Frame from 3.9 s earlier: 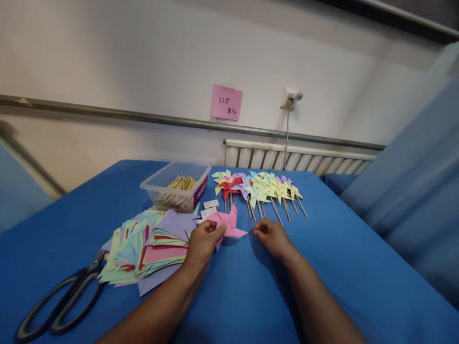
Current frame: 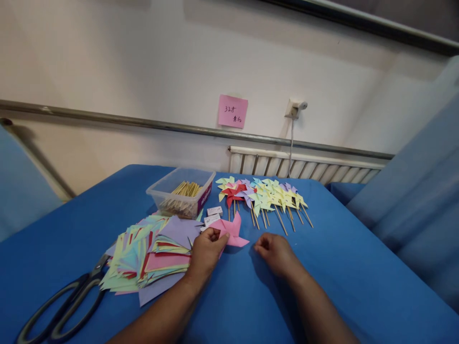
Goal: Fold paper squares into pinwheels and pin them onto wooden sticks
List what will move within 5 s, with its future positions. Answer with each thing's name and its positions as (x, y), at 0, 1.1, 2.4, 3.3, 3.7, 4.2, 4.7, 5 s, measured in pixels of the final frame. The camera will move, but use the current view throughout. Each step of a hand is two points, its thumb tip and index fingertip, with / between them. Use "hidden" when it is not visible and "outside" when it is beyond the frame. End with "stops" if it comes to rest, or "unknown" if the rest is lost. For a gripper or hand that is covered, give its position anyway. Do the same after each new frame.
pink paper pinwheel: (230, 232) (238, 237) (241, 238) (243, 241) (243, 241) (242, 239) (245, 231) (237, 230)
left hand: (231, 234)/(226, 237) (240, 241)/(236, 245) (241, 244)/(241, 239) (241, 244)/(242, 240) (243, 244)/(240, 244) (243, 243)/(236, 248) (240, 239)/(238, 233) (230, 235)/(234, 235)
right hand: (256, 247)/(256, 251) (245, 243)/(245, 245) (244, 242)/(245, 246) (243, 244)/(243, 242) (244, 243)/(242, 239) (243, 242)/(242, 237) (252, 240)/(248, 238) (245, 244)/(238, 234)

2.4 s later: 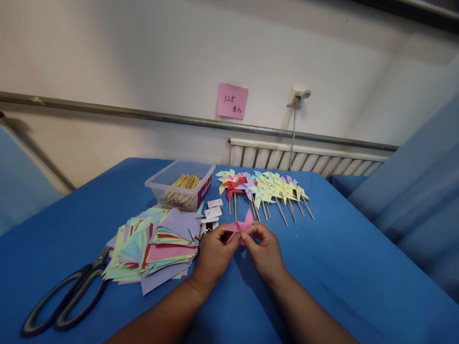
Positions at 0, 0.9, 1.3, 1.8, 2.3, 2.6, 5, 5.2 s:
wooden stick: hidden hidden hidden hidden hidden hidden (182, 160) (227, 186)
left hand: (240, 235)/(240, 231) (241, 236)/(241, 232) (242, 236)/(239, 236) (242, 234)/(236, 239) (240, 231)/(238, 225) (230, 226)/(233, 227) (241, 231)/(237, 240) (239, 228)/(236, 237)
right hand: (243, 234)/(244, 238) (243, 236)/(243, 234) (243, 235)/(242, 231) (243, 234)/(242, 229) (252, 232)/(247, 230) (245, 235)/(237, 226) (184, 177)/(186, 171) (219, 189)/(221, 182)

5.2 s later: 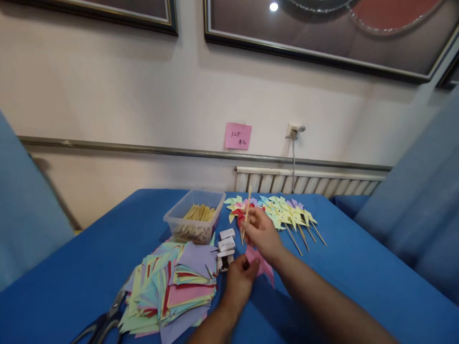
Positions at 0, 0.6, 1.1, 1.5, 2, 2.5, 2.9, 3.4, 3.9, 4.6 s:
pink paper pinwheel: (259, 262) (252, 251) (254, 252) (256, 253) (256, 253) (258, 256) stops
wooden stick: (247, 215) (278, 256) (270, 298) (273, 305) (274, 302) (272, 291) stops
left hand: (260, 258)/(257, 268) (253, 251)/(252, 256) (256, 252)/(253, 260) (258, 254)/(255, 261) (258, 254)/(255, 261) (261, 256)/(258, 264) (262, 258)/(259, 267) (261, 259)/(258, 268) stops
right hand: (240, 219)/(241, 212) (276, 243)/(266, 248) (260, 288)/(254, 285) (263, 277)/(254, 289) (264, 278)/(258, 287) (263, 269)/(263, 281) (263, 269)/(264, 278) stops

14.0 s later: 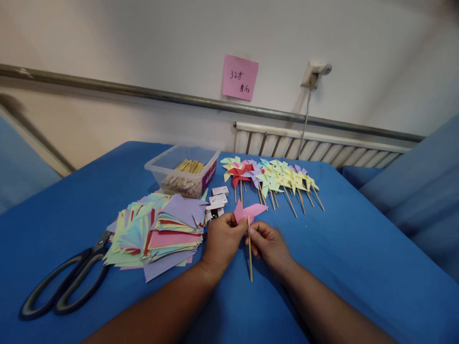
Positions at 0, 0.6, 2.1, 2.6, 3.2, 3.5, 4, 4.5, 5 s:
left hand: (246, 219)/(242, 229) (246, 219)/(241, 230) (246, 219)/(240, 231) (247, 219)/(242, 231) (249, 219)/(246, 227) (249, 219)/(247, 224) (253, 221)/(250, 218) (253, 220)/(250, 218) (250, 219)/(247, 220)

